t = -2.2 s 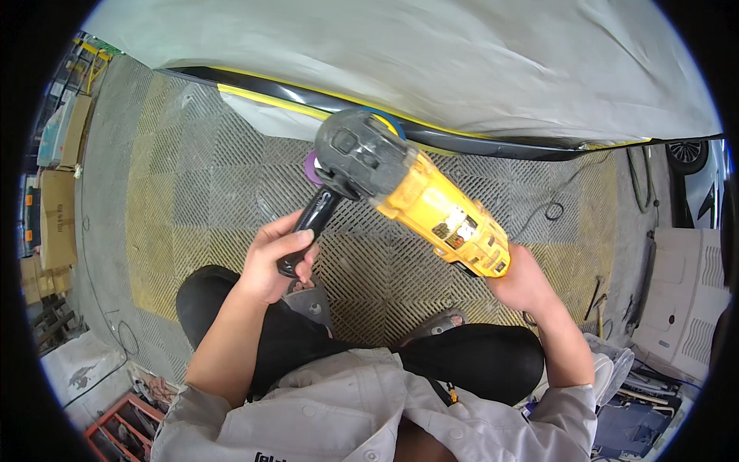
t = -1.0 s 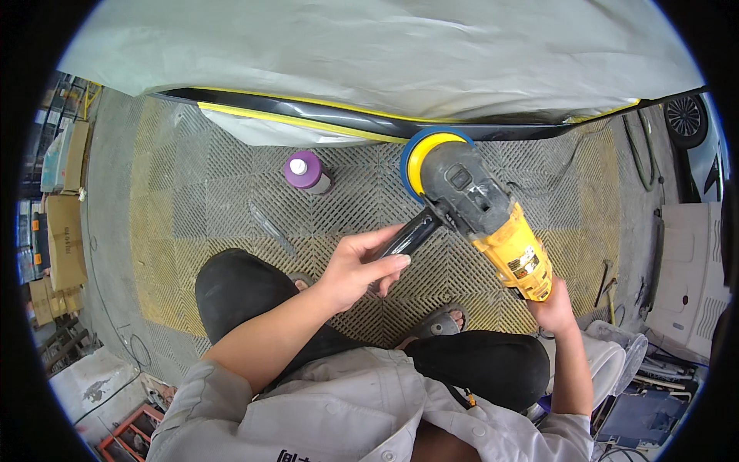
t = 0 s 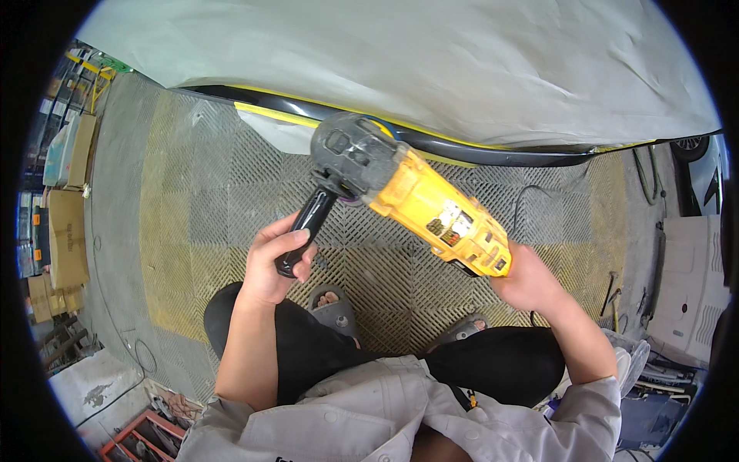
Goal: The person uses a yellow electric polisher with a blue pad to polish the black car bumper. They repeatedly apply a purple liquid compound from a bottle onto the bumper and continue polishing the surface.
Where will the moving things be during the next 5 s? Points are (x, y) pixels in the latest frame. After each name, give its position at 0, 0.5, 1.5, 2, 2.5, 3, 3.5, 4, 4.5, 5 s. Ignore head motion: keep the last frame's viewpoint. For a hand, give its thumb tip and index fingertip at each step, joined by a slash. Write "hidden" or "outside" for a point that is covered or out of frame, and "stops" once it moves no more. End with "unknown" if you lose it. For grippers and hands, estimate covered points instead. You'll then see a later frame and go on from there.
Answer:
yellow electric polisher with blue pad: (408, 191) (387, 201) (544, 233) (573, 220) (518, 224) (562, 217) (528, 222) (497, 227) (556, 229) (531, 229)
left hand: (302, 229)/(313, 221) (297, 271)/(303, 232) (494, 259)/(499, 221) (552, 238)/(553, 206) (487, 262)/(489, 218) (536, 245)/(535, 206) (485, 265)/(484, 220) (433, 281)/(432, 232) (502, 269)/(502, 226) (473, 277)/(470, 234)
right hand: (495, 271)/(489, 254) (485, 271)/(480, 252) (547, 292)/(547, 276) (554, 278)/(554, 261) (516, 277)/(515, 262) (548, 273)/(547, 257) (534, 282)/(531, 269) (530, 290)/(529, 275) (567, 293)/(563, 276) (556, 291)/(549, 276)

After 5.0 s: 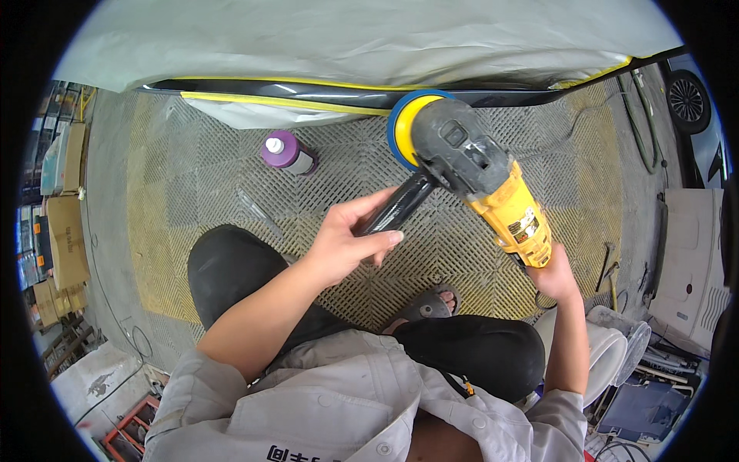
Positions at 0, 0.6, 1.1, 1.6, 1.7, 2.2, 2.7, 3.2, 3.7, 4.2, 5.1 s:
yellow electric polisher with blue pad: (485, 185) (433, 180) (382, 168) (470, 192) (488, 191) (461, 189) (491, 182) (543, 181) (449, 192) (467, 190) (515, 179)
left hand: (398, 238)/(401, 191) (334, 243)/(343, 198) (289, 235)/(302, 202) (377, 240)/(385, 194) (398, 236)/(406, 189) (379, 237)/(382, 186) (417, 221)/(422, 174) (507, 208)/(509, 167) (383, 245)/(387, 194) (388, 237)/(395, 184) (454, 211)/(458, 164)
right hand: (528, 259)/(520, 242) (501, 260)/(496, 240) (484, 245)/(483, 228) (515, 264)/(512, 246) (521, 264)/(517, 247) (500, 262)/(496, 242) (512, 256)/(512, 236) (528, 250)/(528, 229) (474, 256)/(475, 238) (494, 263)/(495, 243) (520, 252)/(518, 237)

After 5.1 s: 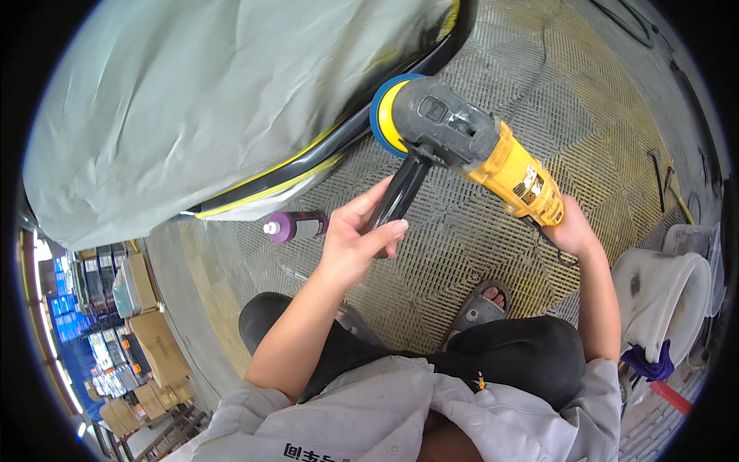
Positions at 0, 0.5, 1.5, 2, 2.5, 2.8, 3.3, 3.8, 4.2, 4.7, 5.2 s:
yellow electric polisher with blue pad: (479, 151) (425, 188) (338, 217) (415, 186) (325, 215) (292, 223) (253, 230) (327, 215) (312, 217) (236, 232) (289, 225)
left hand: (405, 226)/(398, 177) (346, 271)/(345, 225) (293, 296)/(301, 266) (353, 284)/(352, 241) (280, 288)/(290, 261) (254, 289)/(265, 271) (229, 287)/(238, 277) (281, 288)/(292, 276) (269, 288)/(280, 276) (209, 284)/(215, 277) (255, 290)/(263, 279)
right hand: (540, 219)/(531, 203) (515, 241)/(504, 224) (465, 246)/(461, 225) (530, 235)/(517, 217) (440, 244)/(432, 225) (398, 248)/(394, 227) (340, 241)/(337, 223) (440, 250)/(433, 231) (428, 249)/(421, 229) (314, 250)/(316, 235) (398, 248)/(396, 229)

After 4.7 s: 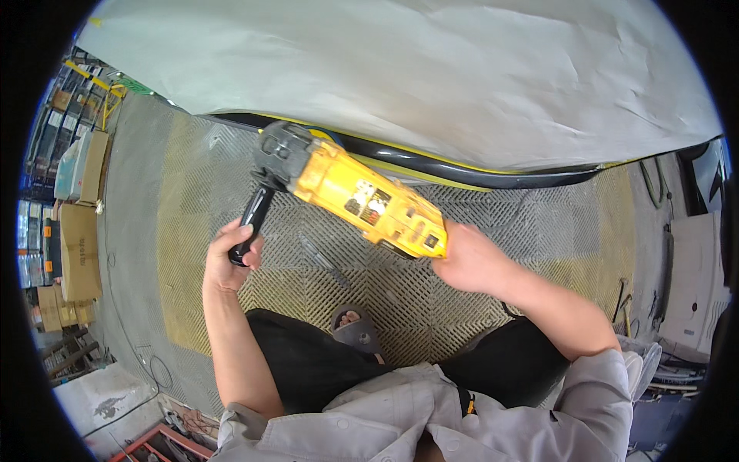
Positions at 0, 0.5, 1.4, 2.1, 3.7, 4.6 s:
yellow electric polisher with blue pad: (343, 187) (426, 219) (502, 251) (497, 251) (524, 240) (530, 228)
left hand: (247, 226)/(255, 221) (338, 267)/(344, 257) (439, 298)/(438, 266) (434, 297)/(433, 277) (482, 286)/(482, 248) (497, 273)/(501, 234)
right hand: (444, 256)/(438, 241) (517, 285)/(515, 269) (542, 309)/(540, 293) (543, 308)/(543, 293) (536, 294)/(534, 279) (526, 268)/(526, 256)

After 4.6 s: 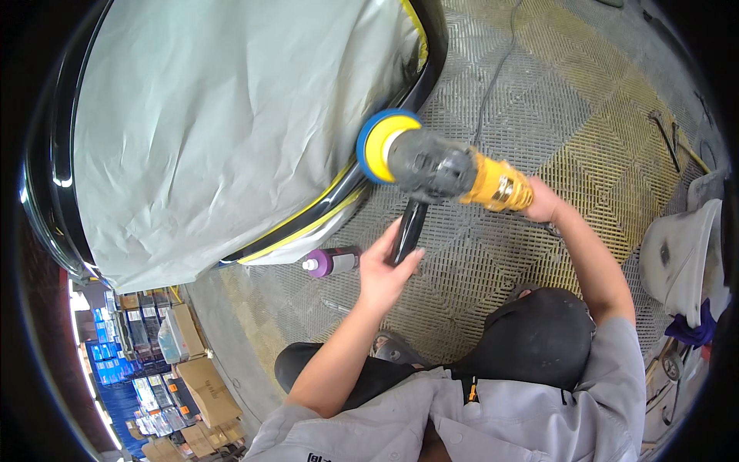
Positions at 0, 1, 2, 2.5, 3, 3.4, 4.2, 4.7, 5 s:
yellow electric polisher with blue pad: (457, 174) (481, 134) (419, 214) (417, 227) (492, 145) (509, 126) (442, 197) (410, 223) (381, 235)
left hand: (422, 254)/(403, 217) (432, 226)/(427, 192) (370, 307)/(369, 272) (370, 312)/(373, 284) (444, 237)/(433, 198) (469, 210)/(454, 173) (395, 292)/(389, 254) (362, 311)/(363, 276) (338, 319)/(343, 288)
right hand: (510, 204)/(501, 193) (581, 185)/(563, 169) (526, 245)/(512, 230) (518, 243)/(512, 223) (577, 190)/(561, 176) (584, 180)/(567, 166) (540, 224)/(524, 209) (516, 248)/(507, 233) (486, 256)/(476, 241)

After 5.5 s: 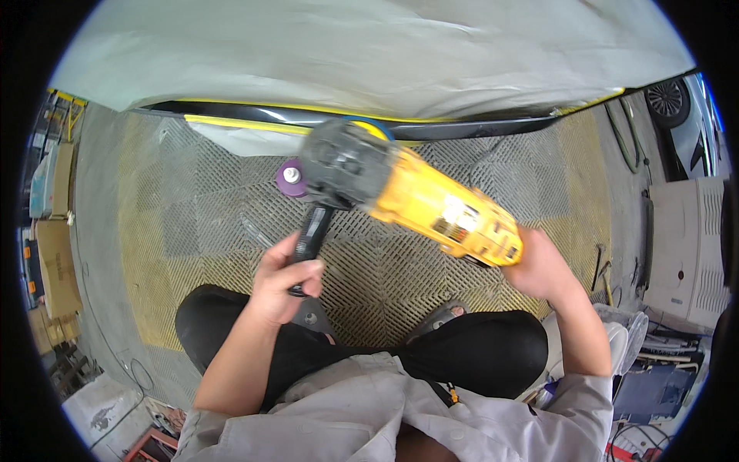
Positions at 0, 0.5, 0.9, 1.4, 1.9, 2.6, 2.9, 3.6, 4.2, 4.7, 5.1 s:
yellow electric polisher with blue pad: (402, 191) (433, 199) (359, 181) (271, 161) (384, 185) (367, 195) (325, 189) (297, 226) (395, 292) (399, 318) (433, 295)
left hand: (317, 263)/(320, 238) (348, 266)/(351, 227) (268, 238)/(279, 223) (190, 216)/(200, 207) (295, 252)/(305, 236) (282, 260)/(292, 235) (240, 248)/(248, 239) (238, 318)/(238, 298) (371, 334)/(371, 307) (355, 335)/(365, 313) (296, 248)/(299, 220)
right hand: (506, 258)/(500, 244) (508, 269)/(501, 253) (466, 250)/(460, 230) (390, 220)/(387, 203) (487, 257)/(477, 239) (475, 263)/(472, 244) (447, 262)/(442, 241) (426, 267)/(421, 247) (452, 322)/(440, 283) (423, 340)/(398, 297) (450, 322)/(439, 277)

